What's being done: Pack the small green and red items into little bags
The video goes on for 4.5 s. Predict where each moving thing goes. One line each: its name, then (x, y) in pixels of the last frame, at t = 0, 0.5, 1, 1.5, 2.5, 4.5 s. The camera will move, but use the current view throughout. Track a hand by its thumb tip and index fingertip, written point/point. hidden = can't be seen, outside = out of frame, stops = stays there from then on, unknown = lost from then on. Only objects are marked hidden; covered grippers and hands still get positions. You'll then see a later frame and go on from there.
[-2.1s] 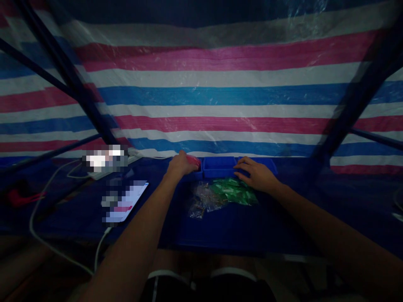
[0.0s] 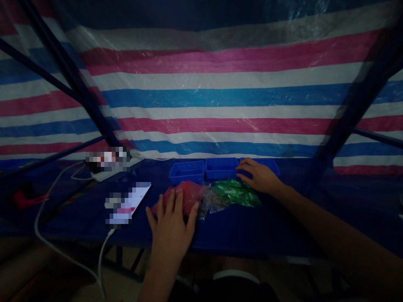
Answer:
bunch of small red bags: (181, 198) (188, 199) (189, 205) stops
left hand: (196, 208)/(183, 189) (195, 192)/(187, 178) (206, 178)/(204, 171) unknown

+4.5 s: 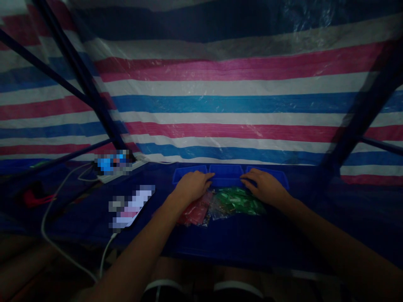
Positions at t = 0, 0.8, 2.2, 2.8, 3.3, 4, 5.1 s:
small green bag: hidden (237, 198) (237, 178) (240, 179) (234, 174) (239, 174) (244, 164)
left hand: (212, 183)/(214, 174) (236, 172)/(239, 166) (236, 182)/(237, 168) (239, 182)/(243, 173) (234, 178)/(232, 166) (235, 182)/(236, 166) (216, 167)/(212, 154)
right hand: (244, 182)/(240, 179) (235, 196)/(229, 195) (241, 181)/(240, 173) (241, 182)/(240, 178) (240, 179)/(242, 165) (244, 177)/(243, 174) (247, 168)/(246, 166)

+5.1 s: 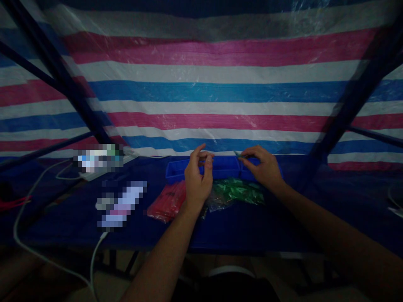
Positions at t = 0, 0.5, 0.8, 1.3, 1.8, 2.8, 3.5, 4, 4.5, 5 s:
small clear bag: hidden hidden hidden (225, 188) (231, 172) (225, 167) (217, 163) (229, 171) stops
left hand: (211, 159)/(207, 145) (219, 165)/(220, 153) (220, 165)/(222, 154) (222, 166)/(224, 156) (228, 169)/(226, 154) (222, 166)/(225, 160) (212, 160)/(209, 150) (229, 170)/(227, 158) (229, 172)/(228, 159) (229, 174)/(229, 161)
right hand: (242, 159)/(241, 157) (226, 196)/(223, 191) (219, 215)/(214, 200) (228, 185)/(226, 185) (234, 171)/(234, 172) (236, 172)/(233, 170) (229, 184)/(229, 179) (233, 174)/(232, 171) (234, 171)/(232, 168) (235, 170)/(233, 168)

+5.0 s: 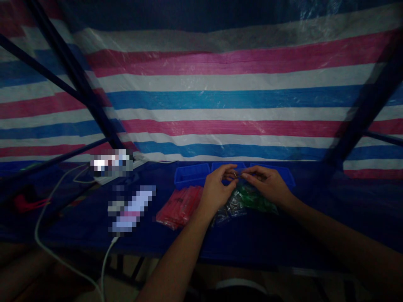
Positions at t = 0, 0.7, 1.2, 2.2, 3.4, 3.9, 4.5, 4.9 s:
small clear bag: (239, 176) (239, 176) (243, 171) (249, 166) hidden hidden hidden hidden
left hand: (239, 181)/(238, 167) (237, 178)/(237, 168) (240, 177)/(240, 167) (229, 174)/(230, 159) (239, 181)/(239, 166) (238, 184)/(240, 173) (244, 191)/(249, 182) (242, 180)/(240, 172)
right hand: (244, 176)/(242, 174) (244, 178)/(242, 173) (249, 174)/(249, 170) (254, 169)/(250, 167) (246, 180)/(242, 179) (243, 182)/(243, 172) (248, 190)/(244, 179) (245, 178)/(247, 172)

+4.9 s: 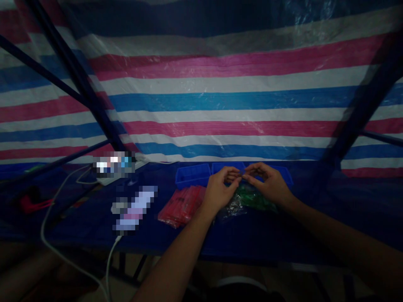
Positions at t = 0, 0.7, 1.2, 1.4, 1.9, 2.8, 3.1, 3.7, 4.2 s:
small clear bag: (242, 177) (241, 176) (240, 175) (241, 176) (249, 172) hidden hidden hidden hidden
left hand: (241, 179)/(239, 171) (238, 177)/(242, 171) (237, 178)/(231, 160) (240, 178)/(231, 157) (224, 166)/(216, 153) (253, 193)/(245, 166) (244, 182)/(243, 169) (241, 179)/(241, 172) (242, 189)/(244, 173)
right hand: (245, 177)/(246, 171) (246, 179)/(244, 177) (246, 178)/(242, 169) (247, 178)/(243, 176) (252, 174)/(250, 173) (248, 176)/(245, 175) (244, 180)/(241, 171) (245, 178)/(245, 170) (244, 189)/(242, 178)

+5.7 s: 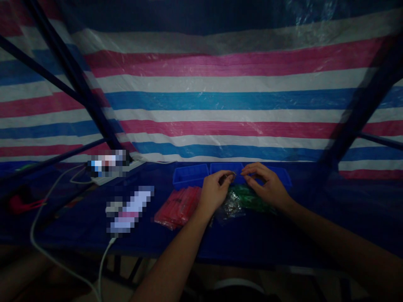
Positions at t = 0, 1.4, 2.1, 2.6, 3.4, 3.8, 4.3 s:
left hand: (233, 177)/(236, 174) (230, 172)/(223, 158) (243, 185)/(242, 174) (241, 181)/(238, 169) (239, 182)/(235, 170) (244, 188)/(245, 174) (243, 181)/(243, 169)
right hand: (247, 178)/(242, 176) (248, 187)/(242, 185) (243, 184)/(240, 171) (244, 180)/(242, 172) (242, 187)/(239, 175) (244, 190)/(241, 180) (246, 178)/(246, 170)

